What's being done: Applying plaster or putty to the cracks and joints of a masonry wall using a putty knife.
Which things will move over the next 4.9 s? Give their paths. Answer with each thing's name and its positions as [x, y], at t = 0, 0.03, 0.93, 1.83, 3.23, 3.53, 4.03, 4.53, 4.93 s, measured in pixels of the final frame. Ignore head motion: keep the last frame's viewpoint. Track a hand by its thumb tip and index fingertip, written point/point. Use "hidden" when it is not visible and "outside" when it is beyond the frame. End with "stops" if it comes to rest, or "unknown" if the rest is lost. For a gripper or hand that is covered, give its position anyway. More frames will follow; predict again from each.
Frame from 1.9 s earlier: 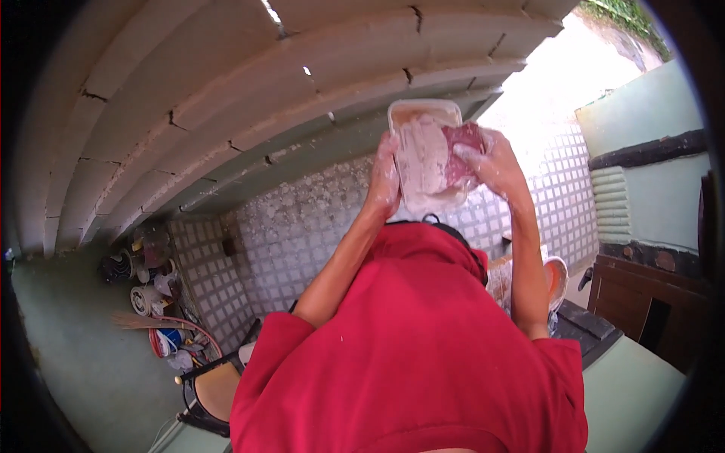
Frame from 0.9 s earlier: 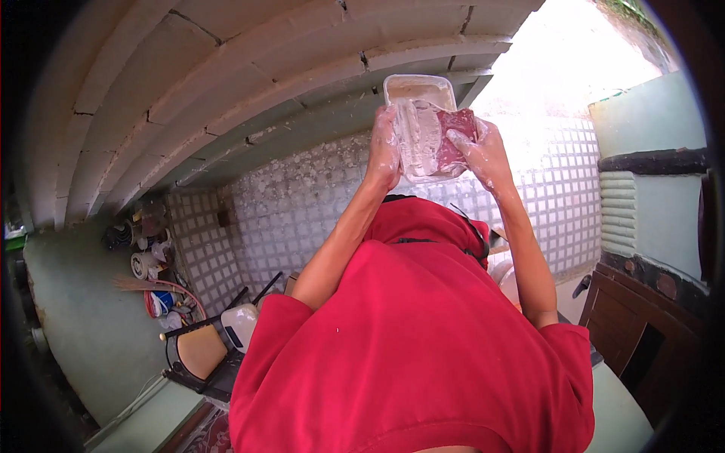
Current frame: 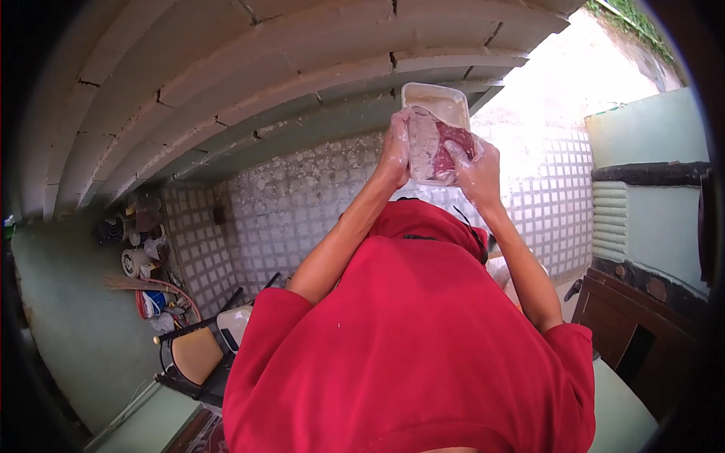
white plastic putty tray: [436, 130] [432, 131] [403, 145] [370, 206] [363, 209] [365, 208] [361, 212] [358, 214] [356, 215]
red plastic putty scraper: [442, 147] [439, 148] [463, 115] [417, 87] [416, 72] [421, 79] [446, 78] [402, 84] [415, 81]
left hand: [397, 109]/[425, 113] [395, 111]/[422, 114] [365, 133]/[389, 129] [340, 203]/[348, 197] [332, 205]/[340, 198] stops
right hand: [453, 147]/[453, 137] [449, 148]/[450, 137] [468, 122]/[463, 112] [416, 91]/[418, 89] [409, 77]/[406, 75] [412, 82]/[409, 81] [437, 88]/[444, 76] [402, 95]/[405, 81] [409, 92]/[408, 77]

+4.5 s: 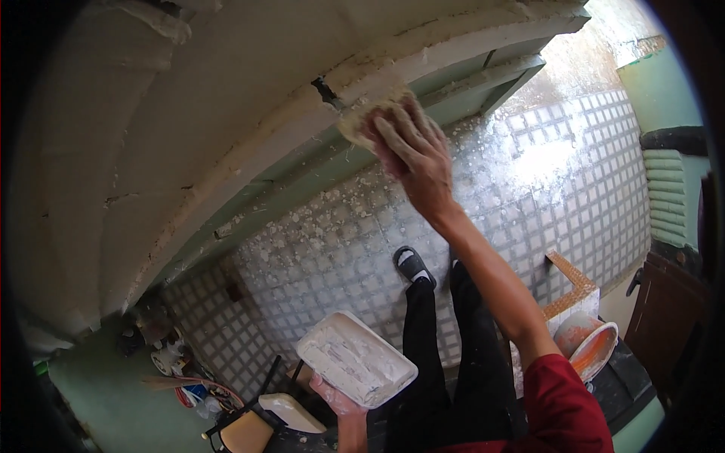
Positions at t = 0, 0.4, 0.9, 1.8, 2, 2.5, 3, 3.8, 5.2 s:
red plastic putty scraper: [378, 122] [405, 101] [399, 117] [405, 104] [366, 129] [374, 129] [379, 115] [485, 68] [419, 95]
right hand: [386, 145]/[382, 116] [401, 123]/[390, 96] [408, 130]/[403, 106] [407, 124]/[401, 93] [384, 138]/[373, 111] [384, 137]/[377, 115] [391, 126]/[385, 101] [477, 84]/[475, 64] [424, 111]/[415, 81]

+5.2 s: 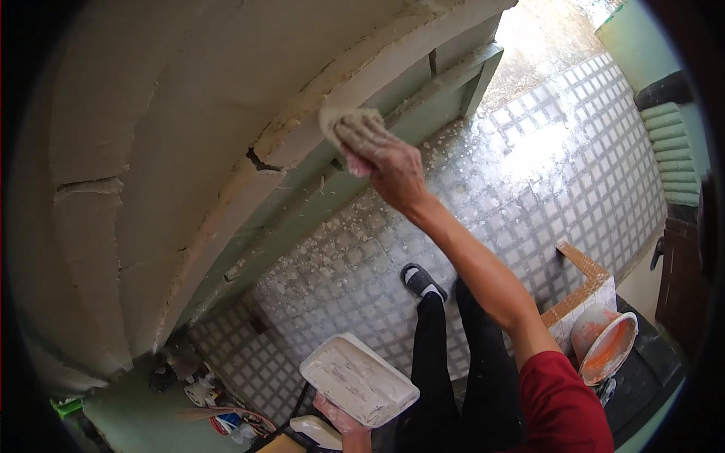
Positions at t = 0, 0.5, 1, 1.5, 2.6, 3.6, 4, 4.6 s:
white plastic putty tray: [359, 381] [358, 380] hidden hidden hidden [377, 360] [389, 359] [375, 376]
red plastic putty scraper: [352, 136] [356, 123] [421, 102] [434, 98] [451, 88] [364, 126] [419, 75] [376, 116]
right hand: [363, 149]/[342, 125] [366, 130]/[358, 107] [420, 102]/[415, 93] [424, 104]/[419, 100] [447, 98]/[445, 83] [369, 137]/[364, 113] [417, 80]/[415, 59] [383, 125]/[376, 103]

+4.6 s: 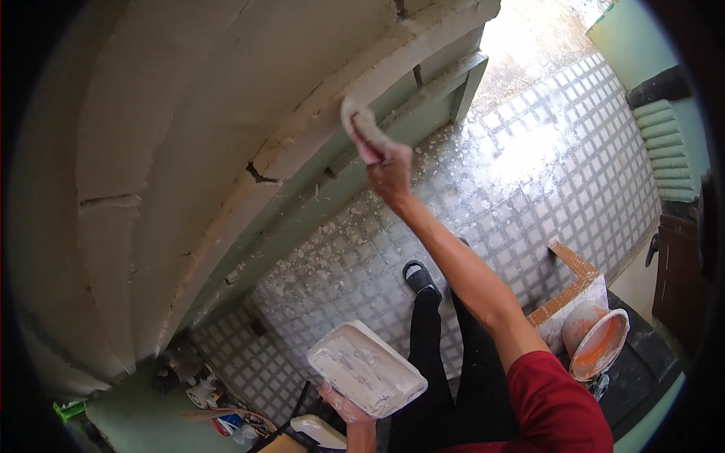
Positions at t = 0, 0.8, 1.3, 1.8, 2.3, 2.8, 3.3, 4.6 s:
white plastic putty tray: [367, 370] [344, 375] [343, 372] [352, 361] [398, 343] [408, 341] [413, 349] [412, 350]
red plastic putty scraper: [361, 130] [394, 126] [325, 167] [499, 48] [409, 81] [464, 36] [465, 33] [472, 69]
left hand: [321, 381]/[337, 351] [303, 382]/[318, 356] [300, 381]/[316, 355] [312, 371]/[331, 338] [351, 357]/[365, 324] [361, 356]/[376, 320] [366, 365]/[379, 330] [367, 368]/[376, 333]
right hand: [368, 139]/[361, 118] [387, 133]/[389, 110] [340, 173]/[326, 157] [493, 59]/[491, 44] [417, 86]/[419, 63] [468, 58]/[463, 28] [471, 62]/[463, 28] [477, 76]/[462, 63]

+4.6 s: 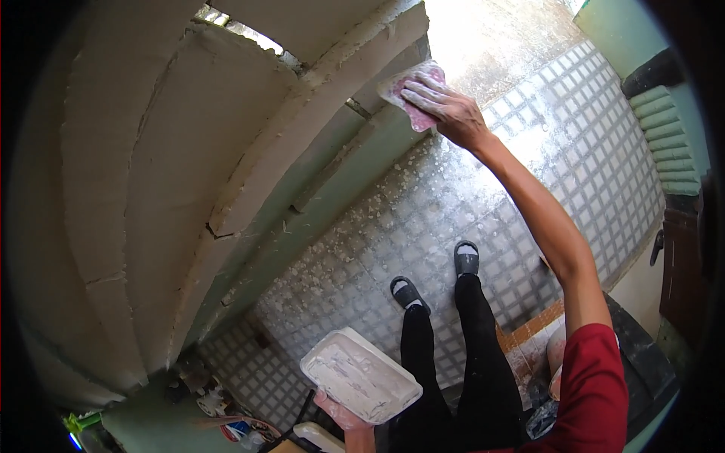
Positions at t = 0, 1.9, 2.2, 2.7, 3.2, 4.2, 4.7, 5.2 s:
white plastic putty tray: [361, 376] [376, 355] [371, 361] [370, 363] [370, 359] [244, 414] [190, 420] [180, 434]
red plastic putty scraper: [413, 94] [422, 36] [434, 53] [437, 45] [411, 55] hidden hidden outside
left hand: [316, 389]/[331, 358] [323, 370]/[340, 336] [322, 374]/[339, 339] [323, 378]/[338, 343] [319, 372]/[336, 339] [184, 408]/[206, 362] [147, 396]/[162, 353] [150, 410]/[141, 361]
right hand: [421, 101]/[399, 90] [429, 51]/[406, 38] [444, 73]/[432, 54] [433, 67]/[428, 46] [412, 73]/[405, 49] unknown

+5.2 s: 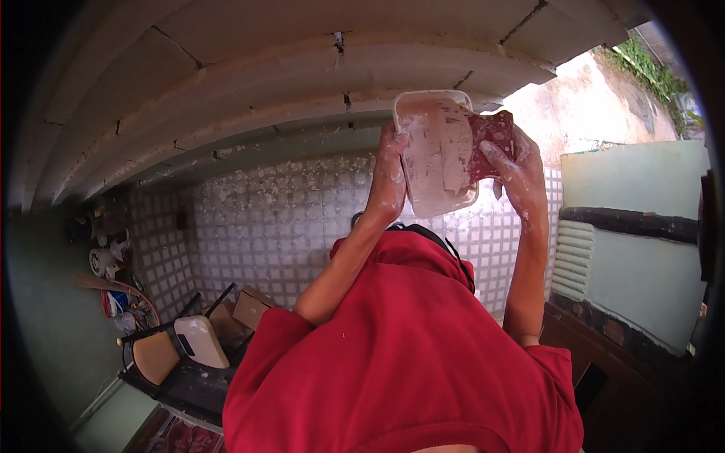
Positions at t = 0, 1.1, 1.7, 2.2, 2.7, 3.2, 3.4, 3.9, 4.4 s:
white plastic putty tray: [435, 153] [491, 148] [504, 151] [511, 154] [506, 154] [505, 148] [504, 148] [507, 139] [514, 132]
red plastic putty scraper: [476, 147] [525, 146] [545, 149] [545, 162] [529, 161] [523, 163] [521, 160] [514, 150] [577, 124]
left hand: [405, 137]/[413, 120] [467, 131]/[476, 122] [476, 128]/[490, 124] [489, 134]/[494, 125] [488, 134]/[492, 128] [486, 126]/[493, 126] [484, 124]/[493, 125] [486, 120]/[494, 119] [491, 104]/[509, 108]
right hand: [484, 143]/[483, 129] [531, 149]/[527, 138] [554, 150]/[547, 138] [553, 163]/[549, 152] [536, 166]/[529, 162] [530, 165]/[526, 157] [528, 164]/[525, 154] [521, 150]/[518, 146] [588, 130]/[580, 122]

